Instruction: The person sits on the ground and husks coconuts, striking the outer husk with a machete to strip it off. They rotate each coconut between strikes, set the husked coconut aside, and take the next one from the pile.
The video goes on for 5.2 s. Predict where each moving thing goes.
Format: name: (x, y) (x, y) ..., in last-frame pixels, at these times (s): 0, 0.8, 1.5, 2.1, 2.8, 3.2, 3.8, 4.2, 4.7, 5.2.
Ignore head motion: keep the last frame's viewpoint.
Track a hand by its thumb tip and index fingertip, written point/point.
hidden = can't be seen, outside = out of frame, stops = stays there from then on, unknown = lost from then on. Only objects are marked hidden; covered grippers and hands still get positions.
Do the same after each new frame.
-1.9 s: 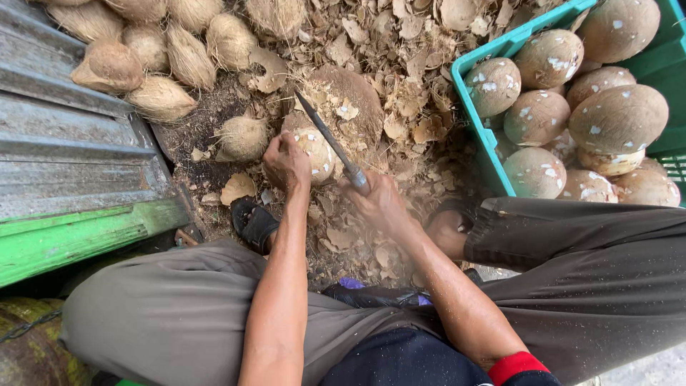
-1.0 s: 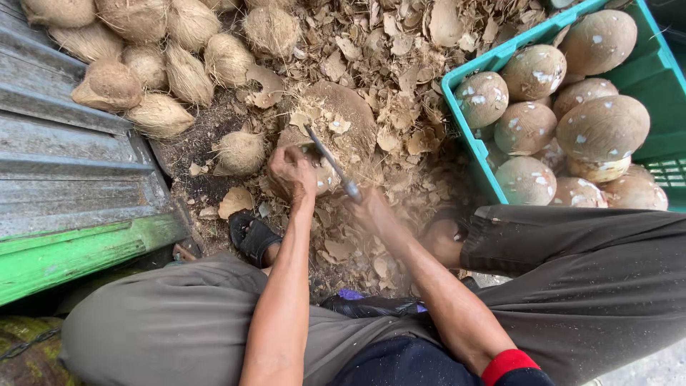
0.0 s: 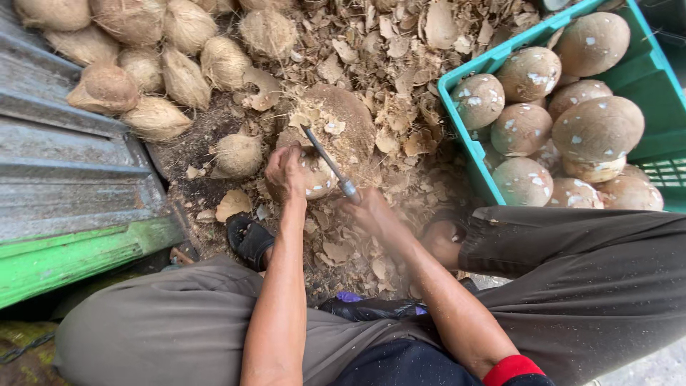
hatchet with wooden handle: (345, 184) (352, 186) (347, 183) (348, 175) (345, 178) (349, 179) (345, 178) (341, 182) (355, 171) (347, 187)
left hand: (291, 149)/(287, 148) (286, 138)/(292, 149) (281, 139)/(281, 138) (283, 146)/(287, 149) (287, 164)/(277, 146) (279, 152)/(279, 151) (281, 158)/(277, 153) (277, 151)/(280, 156) (289, 151)/(288, 150) (289, 151)/(292, 151)
right hand: (340, 204)/(342, 212) (358, 195)/(361, 205) (338, 202)/(347, 213) (334, 188)/(350, 202) (333, 195)/(351, 210) (337, 197)/(348, 212) (330, 192)/(338, 198) (337, 207)/(339, 194) (342, 192)/(343, 201) (341, 208)/(345, 220)

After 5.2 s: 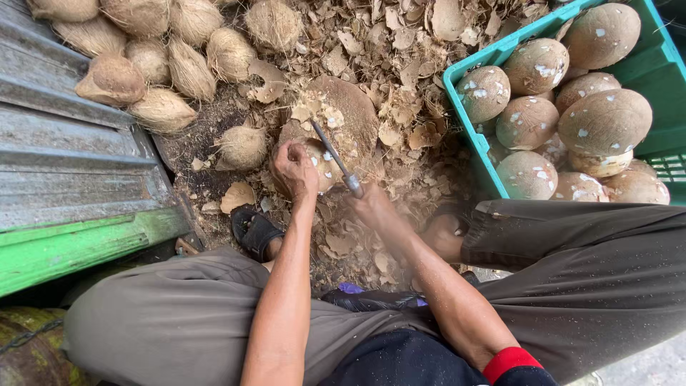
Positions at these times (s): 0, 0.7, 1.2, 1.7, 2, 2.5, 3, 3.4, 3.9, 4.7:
hatchet with wooden handle: (350, 180) (361, 172) (365, 173) (353, 179) (357, 171) (350, 175) (348, 171) (369, 157) (357, 175) (368, 175)
brown coconut with white chipped spots: (316, 166) (326, 160) (318, 163) (306, 163) (310, 158) (306, 157) (304, 155) (314, 157) (320, 157) (312, 156)
left hand: (294, 144)/(297, 143) (308, 140)/(309, 142) (304, 137)/(305, 141) (292, 143)/(286, 140) (297, 135)/(300, 143) (297, 125)/(303, 133) (306, 142)/(286, 130) (305, 135)/(298, 134) (305, 136)/(291, 129) (305, 133)/(303, 135)
right hand: (345, 201)/(349, 213) (348, 187)/(358, 198) (362, 195)/(370, 205) (344, 198)/(359, 205) (343, 181)/(357, 197) (346, 192)/(352, 189) (336, 194)/(350, 200) (355, 177)/(372, 188) (355, 190)/(358, 200) (362, 193)/(378, 204)

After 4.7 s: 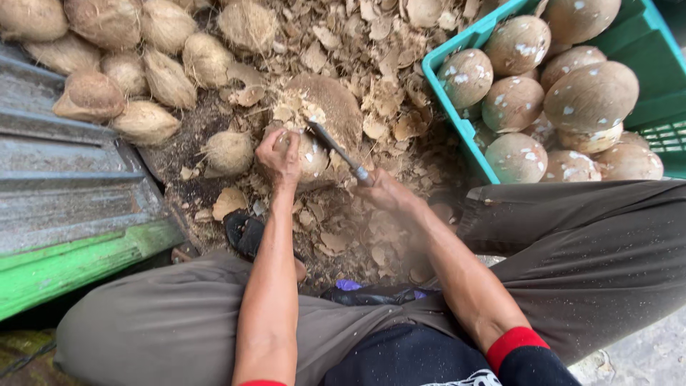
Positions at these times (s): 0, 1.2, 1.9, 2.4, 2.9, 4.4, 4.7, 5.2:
hatchet with wooden handle: (359, 170) (351, 166) (336, 175) (338, 175) (357, 158) (333, 178) (344, 165) (341, 169)
brown coconut with white chipped spots: (301, 155) (299, 155) (294, 164) (288, 164) (288, 166) (291, 165) (291, 161) (280, 161)
left hand: (292, 133)/(290, 134) (303, 143)/(268, 148) (268, 144)/(272, 143) (262, 144)/(264, 151) (269, 142)/(266, 145) (271, 137)/(276, 143) (269, 140)/(273, 143) (251, 134)/(246, 146)
right hand: (354, 188)/(371, 199) (347, 186)/(354, 193) (333, 191)/(338, 202) (332, 195)/(333, 202) (344, 174)/(357, 182) (325, 191)/(327, 202) (330, 180)/(340, 190) (330, 186)/(339, 192)

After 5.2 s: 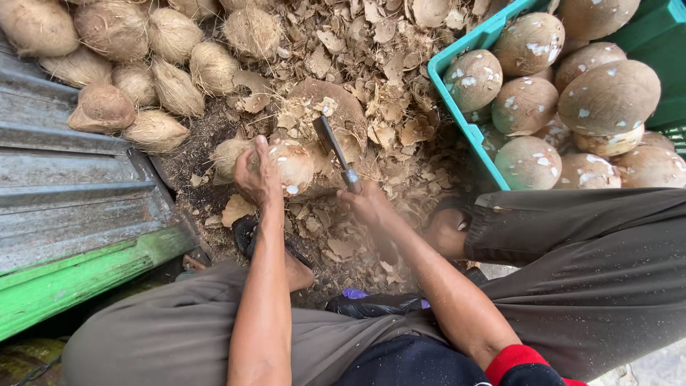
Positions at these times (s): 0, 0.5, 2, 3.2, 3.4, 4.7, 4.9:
hatchet with wooden handle: (348, 174) (366, 163) (354, 179) (330, 195) (328, 197) (318, 182) (317, 181)
brown coconut with white chipped spots: (287, 167) (289, 176) (284, 185) (283, 183) (285, 184) (507, 132) (608, 134)
left hand: (258, 141)/(254, 153) (280, 159)/(267, 154) (263, 168)/(262, 158) (251, 170)/(258, 176) (250, 166)/(261, 166) (486, 98)/(470, 110) (596, 93)/(558, 108)
right hand: (337, 192)/(347, 197) (360, 182)/(361, 185) (350, 197)/(362, 205) (340, 201)/(341, 205) (339, 210)/(337, 202) (319, 202)/(322, 201) (315, 198)/(317, 192)

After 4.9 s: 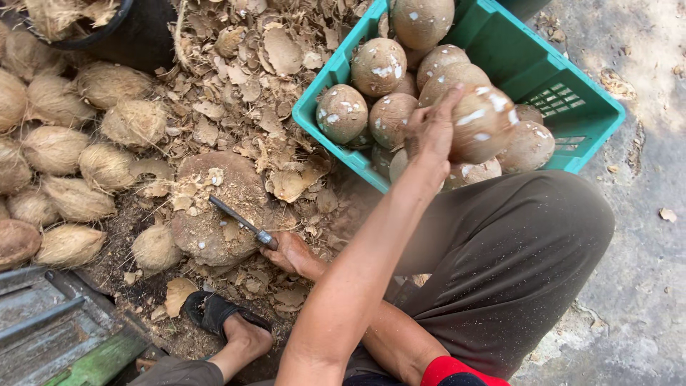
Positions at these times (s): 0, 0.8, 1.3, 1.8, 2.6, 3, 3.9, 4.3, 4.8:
hatchet with wooden handle: (262, 235) (287, 222) (323, 201) (271, 222) (290, 181) (285, 225) (294, 219) stops
brown coconut with white chipped spots: (479, 123) (526, 98) stops
fibrous tan coconut: (156, 248) (156, 248) (187, 240) (178, 246) (232, 231) (240, 222) (233, 225) (235, 223) (219, 234)
left hand: (463, 86)/(445, 103) (177, 235)/(176, 235) (222, 248)/(169, 233) (217, 238)/(176, 239) (248, 215)/(203, 192) (218, 208)/(225, 209) (221, 211)/(220, 207) (218, 218)/(211, 224) (204, 220)/(196, 221)
right hand: (264, 252)/(265, 245) (286, 240)/(289, 241) (327, 224)/(337, 215) (286, 241)/(292, 233) (280, 207)/(290, 201) (284, 239)/(283, 239) (294, 244)/(302, 242) (302, 237)/(312, 238) (306, 236)/(311, 239)

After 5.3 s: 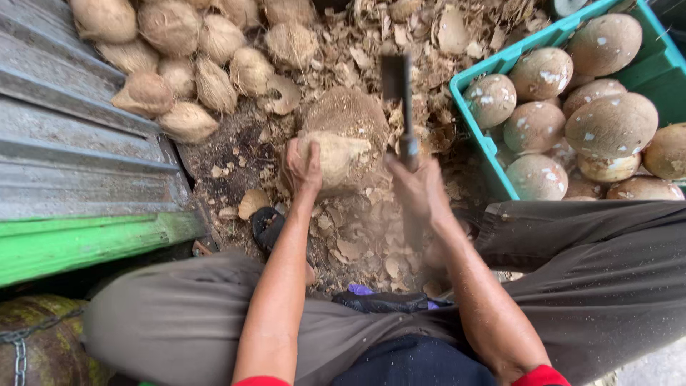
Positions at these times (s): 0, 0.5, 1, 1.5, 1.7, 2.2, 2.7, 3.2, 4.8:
hatchet with wooden handle: (408, 142) (415, 140) (424, 145) (386, 170) (411, 157) stops
fibrous tan coconut: (330, 160) (332, 160) (332, 161) (323, 166) (321, 170) (323, 171) (331, 168) (340, 170) (339, 169)
left hand: (314, 140)/(301, 141) (313, 144)/(310, 144) (326, 145)/(312, 134) (318, 154)/(301, 152) (308, 163)/(296, 152) (313, 162)/(286, 158) (327, 149)/(312, 149) (356, 160)/(304, 151) (355, 189)/(323, 139)
right hand: (392, 163)/(395, 178) (386, 161)/(392, 176) (393, 165)/(402, 185) (375, 186)/(379, 192) (398, 174)/(413, 166) (358, 165)/(348, 149) (425, 206)/(429, 208) unknown

